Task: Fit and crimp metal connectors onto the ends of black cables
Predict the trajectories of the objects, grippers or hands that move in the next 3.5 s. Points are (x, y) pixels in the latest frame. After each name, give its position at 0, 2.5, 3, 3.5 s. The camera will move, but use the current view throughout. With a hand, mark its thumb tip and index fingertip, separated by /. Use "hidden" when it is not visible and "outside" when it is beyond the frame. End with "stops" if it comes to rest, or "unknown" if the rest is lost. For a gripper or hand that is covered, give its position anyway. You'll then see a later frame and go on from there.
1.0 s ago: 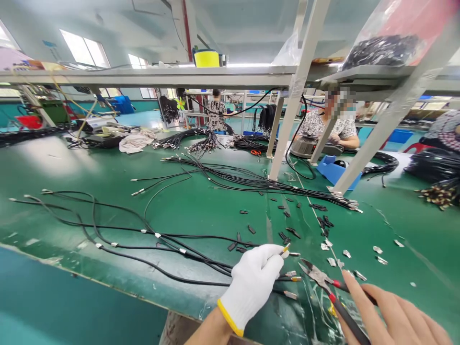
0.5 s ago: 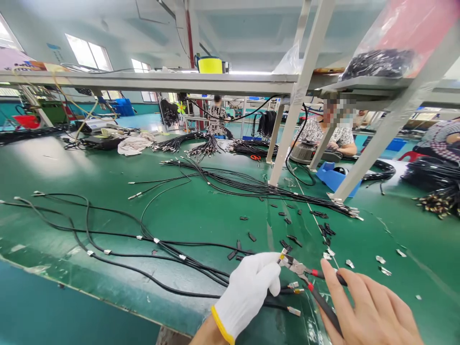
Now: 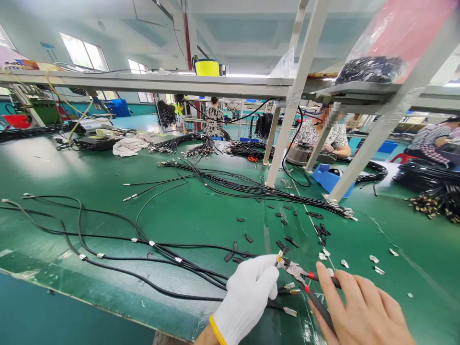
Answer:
red and black handled pliers: (306, 285) (411, 300) stops
small piece of yellow tape: (279, 259) (286, 266) (291, 275) hidden
left hand: (275, 269)/(277, 287) (275, 275)/(282, 295) (283, 286)/(288, 304) (289, 290)/(285, 312)

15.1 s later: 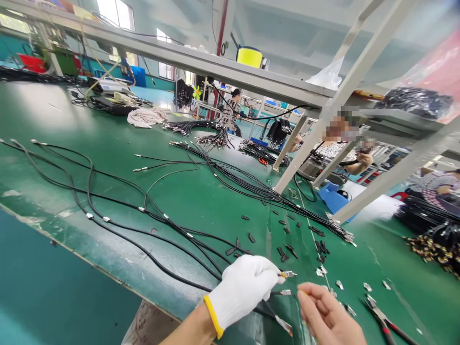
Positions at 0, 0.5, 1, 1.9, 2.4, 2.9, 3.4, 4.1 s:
small piece of yellow tape: (283, 274) (288, 278) (290, 288) (330, 337) hidden hidden hidden hidden
left hand: (277, 275)/(274, 294) (275, 281)/(287, 284) (277, 281)/(280, 290) (281, 286)/(279, 302) (280, 290)/(280, 305) (279, 280)/(281, 297) (274, 308)/(285, 321) (280, 270)/(290, 270)

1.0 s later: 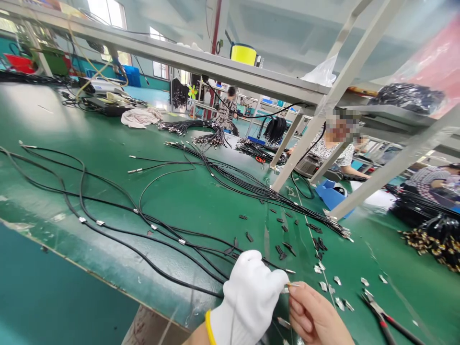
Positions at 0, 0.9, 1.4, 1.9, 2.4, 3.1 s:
small piece of yellow tape: (287, 287) (327, 333) hidden hidden hidden hidden
left hand: (274, 280)/(278, 289) (278, 285)/(277, 301) (278, 288)/(277, 303) (276, 279)/(278, 296) (271, 308)/(283, 319) (277, 269)/(287, 268)
right hand: (286, 280)/(294, 305) (339, 329)/(336, 339) outside/(344, 335) (307, 301)/(298, 294) (303, 274)/(295, 271) (303, 275)/(307, 296)

